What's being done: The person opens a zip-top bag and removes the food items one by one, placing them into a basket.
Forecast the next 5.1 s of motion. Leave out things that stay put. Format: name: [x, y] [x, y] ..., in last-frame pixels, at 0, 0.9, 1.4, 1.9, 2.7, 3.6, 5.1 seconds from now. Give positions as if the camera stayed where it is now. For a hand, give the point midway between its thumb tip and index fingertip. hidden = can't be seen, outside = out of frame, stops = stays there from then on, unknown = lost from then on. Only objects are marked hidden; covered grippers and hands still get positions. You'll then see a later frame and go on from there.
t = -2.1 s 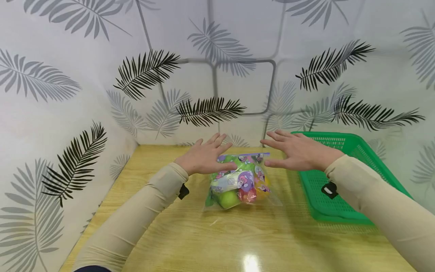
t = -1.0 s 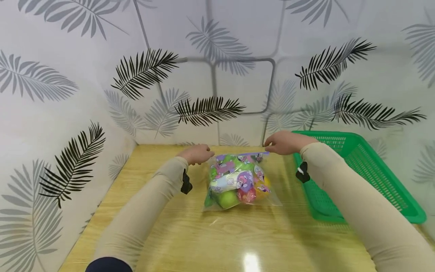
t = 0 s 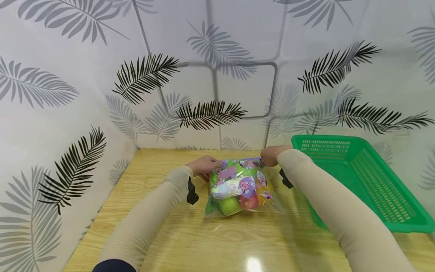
printed clear zip-top bag: [239, 187] [240, 181] [243, 176] [239, 178] [240, 181] stops
dark purple eggplant: hidden hidden [255, 153] [254, 170] stops
small green cabbage: hidden [233, 162] [236, 164] [234, 183] stops
bumpy green fruit with dark spots: hidden hidden [252, 188] [250, 208] stops
left hand: [223, 163] [224, 150] [223, 146] [215, 149] [211, 146] [212, 146] [213, 150]
right hand: [262, 163] [270, 153] [278, 156] [276, 155] [277, 157] [246, 146] [245, 151]

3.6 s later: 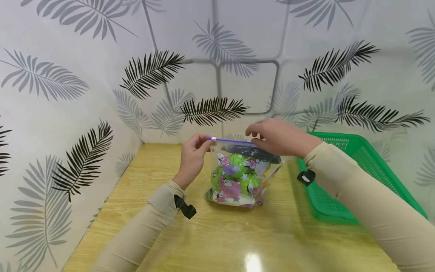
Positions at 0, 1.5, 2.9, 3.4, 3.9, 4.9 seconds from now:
printed clear zip-top bag: [241, 174] [240, 176] [241, 178] [242, 180] [241, 181] [238, 184]
dark purple eggplant: [256, 153] [256, 153] [256, 153] [256, 153] [256, 153] [245, 164]
left hand: [214, 140] [216, 143] [210, 145] [223, 152] [232, 167] [231, 170]
right hand: [247, 141] [246, 145] [286, 153] [282, 155] [276, 156] [244, 165]

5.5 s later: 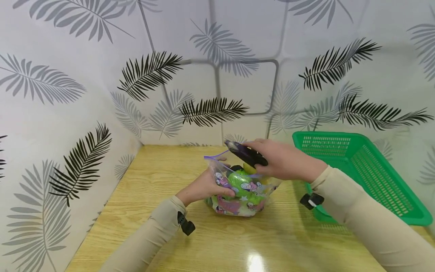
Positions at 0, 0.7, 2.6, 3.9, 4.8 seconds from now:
dark purple eggplant: [247, 155] [308, 123] [357, 181] stops
right hand: [246, 154] [301, 123] unknown

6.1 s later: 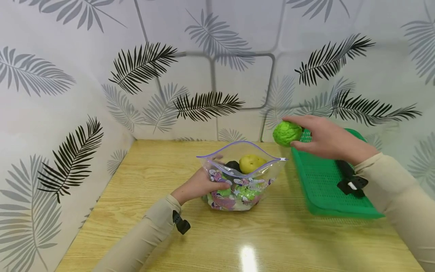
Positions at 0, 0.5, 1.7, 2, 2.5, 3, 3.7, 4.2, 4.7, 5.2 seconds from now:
small green cabbage: [287, 134] [320, 145] [330, 172] stops
yellow pear-like fruit: [252, 164] [252, 164] [252, 164] [252, 164] [252, 164] [252, 164] [248, 168] [245, 171] [245, 167] [249, 158]
right hand: [282, 133] [309, 142] [315, 155] [291, 145] [247, 157] [239, 164] [238, 162] [242, 163] [240, 161] [245, 155]

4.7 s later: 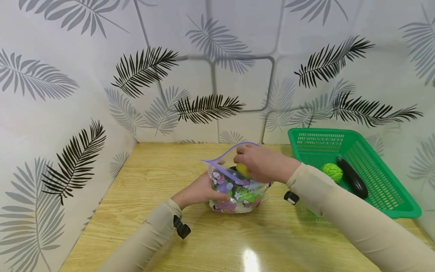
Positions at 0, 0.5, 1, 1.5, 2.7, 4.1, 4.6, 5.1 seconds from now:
yellow pear-like fruit: [245, 168] [249, 159] [282, 146] [312, 148] [333, 195] hidden [339, 193] [339, 193]
left hand: [228, 174] [228, 174] [228, 175] [228, 175] [228, 175] [228, 178] [228, 178] [231, 183]
right hand: [241, 163] [245, 157] [276, 142] [303, 144] [317, 186] [245, 169] [246, 172] [246, 182]

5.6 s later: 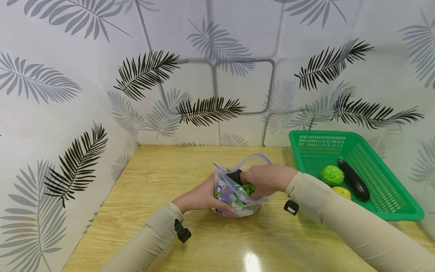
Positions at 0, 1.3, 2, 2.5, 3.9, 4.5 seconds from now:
bumpy green fruit with dark spots: [249, 191] [249, 187] [259, 168] [303, 158] [322, 184] hidden
right hand: [247, 188] [247, 186] [258, 165] [298, 156] [314, 177] [276, 169]

